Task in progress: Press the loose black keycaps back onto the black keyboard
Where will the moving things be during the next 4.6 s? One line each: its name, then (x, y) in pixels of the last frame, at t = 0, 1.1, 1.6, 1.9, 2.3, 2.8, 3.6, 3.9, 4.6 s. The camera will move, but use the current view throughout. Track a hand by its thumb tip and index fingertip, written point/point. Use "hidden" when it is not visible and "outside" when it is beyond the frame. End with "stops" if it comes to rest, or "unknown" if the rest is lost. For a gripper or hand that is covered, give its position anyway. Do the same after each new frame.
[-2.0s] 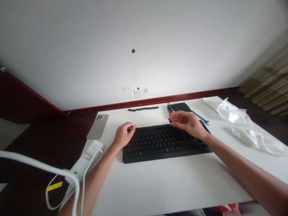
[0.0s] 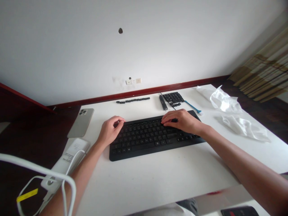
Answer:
black keycap: (162, 124) (163, 122) (163, 118) (168, 115) (167, 115) (163, 117) (162, 124) (163, 124) hidden
right hand: (165, 125)/(161, 125) (166, 125)/(160, 121) (164, 120)/(158, 116) (170, 113)/(164, 116) (170, 115)/(165, 113) (166, 120)/(162, 116) (165, 124)/(162, 125) (167, 125)/(164, 128) (166, 127)/(166, 132)

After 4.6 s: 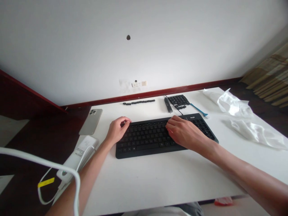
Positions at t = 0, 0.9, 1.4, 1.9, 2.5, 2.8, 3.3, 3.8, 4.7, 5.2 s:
black keycap: (124, 103) (124, 103) (124, 103) (124, 103) (122, 104) (120, 115) (122, 122) (121, 126) stops
left hand: (129, 121)/(131, 123) (115, 115)/(117, 113) (115, 117)/(117, 113) (113, 116)/(114, 111) (112, 116)/(113, 111) (112, 116)/(113, 111) (115, 116)/(116, 112) (114, 115)/(116, 112) (115, 116)/(117, 113) (116, 116)/(119, 114)
right hand: (171, 129)/(171, 134) (167, 119)/(166, 120) (168, 105)/(167, 105) (137, 103)/(134, 101) (123, 104)/(121, 105) (119, 118)/(118, 114) (122, 124)/(123, 122) (121, 127)/(120, 126) (122, 128)/(118, 130) (122, 128)/(121, 132)

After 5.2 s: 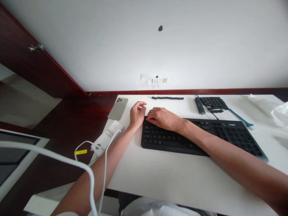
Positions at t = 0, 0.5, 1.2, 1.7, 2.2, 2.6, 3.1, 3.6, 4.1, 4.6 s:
left hand: (144, 107)/(146, 105) (145, 106)/(148, 106) (147, 104)/(151, 110) (148, 105)/(151, 111) (148, 106)/(151, 111) (148, 107)/(151, 111) (148, 107)/(151, 111) (148, 107)/(151, 111) (145, 103)/(148, 106) (145, 103)/(148, 107)
right hand: (150, 120)/(148, 123) (150, 120)/(149, 122) (149, 125)/(148, 122) (149, 149)/(146, 126) (148, 148)/(146, 124) (149, 148)/(147, 126) (149, 148)/(147, 125) (150, 134)/(149, 124) (148, 116)/(148, 115) (145, 118)/(146, 119)

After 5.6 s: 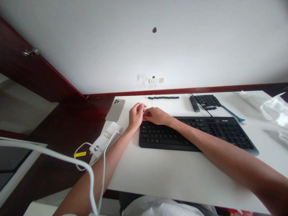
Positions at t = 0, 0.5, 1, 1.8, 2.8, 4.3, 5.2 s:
left hand: (144, 105)/(146, 108) (144, 105)/(147, 108) (144, 105)/(147, 108) (144, 105)/(146, 109) (143, 105)/(146, 108) (140, 104)/(141, 104) (139, 104)/(141, 104)
right hand: (143, 118)/(145, 120) (143, 118)/(146, 119) (143, 118)/(146, 119) (144, 118)/(146, 119) (144, 118)/(145, 118) (152, 109)/(150, 105) (150, 99)/(149, 97)

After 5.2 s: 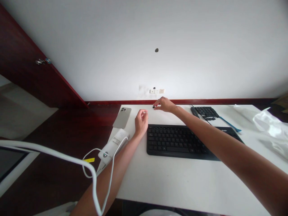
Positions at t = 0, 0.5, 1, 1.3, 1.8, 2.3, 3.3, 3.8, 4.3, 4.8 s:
black keycap: (153, 107) (157, 116) (159, 118) (159, 118) (155, 122) (155, 126) stops
black keycap: (156, 107) (160, 116) (161, 118) stops
right hand: (154, 108)/(154, 106) (159, 116)/(157, 116) (161, 119)/(158, 118) (160, 119)/(155, 118) (156, 123)/(154, 122) (157, 126)/(154, 126) (158, 127)/(156, 130) (156, 128)/(155, 128) (158, 127)/(154, 129) (157, 127)/(153, 126)

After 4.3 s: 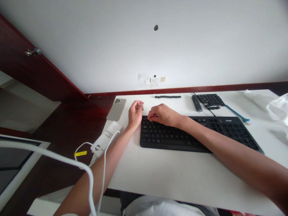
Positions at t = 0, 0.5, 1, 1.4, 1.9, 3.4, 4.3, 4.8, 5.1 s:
right hand: (152, 118)/(149, 121) (152, 118)/(147, 118) (149, 118)/(146, 116) (148, 118)/(146, 117) (149, 118)/(146, 118) (149, 118)/(145, 116) (160, 108)/(157, 107) (159, 109)/(157, 108) (161, 105)/(157, 106)

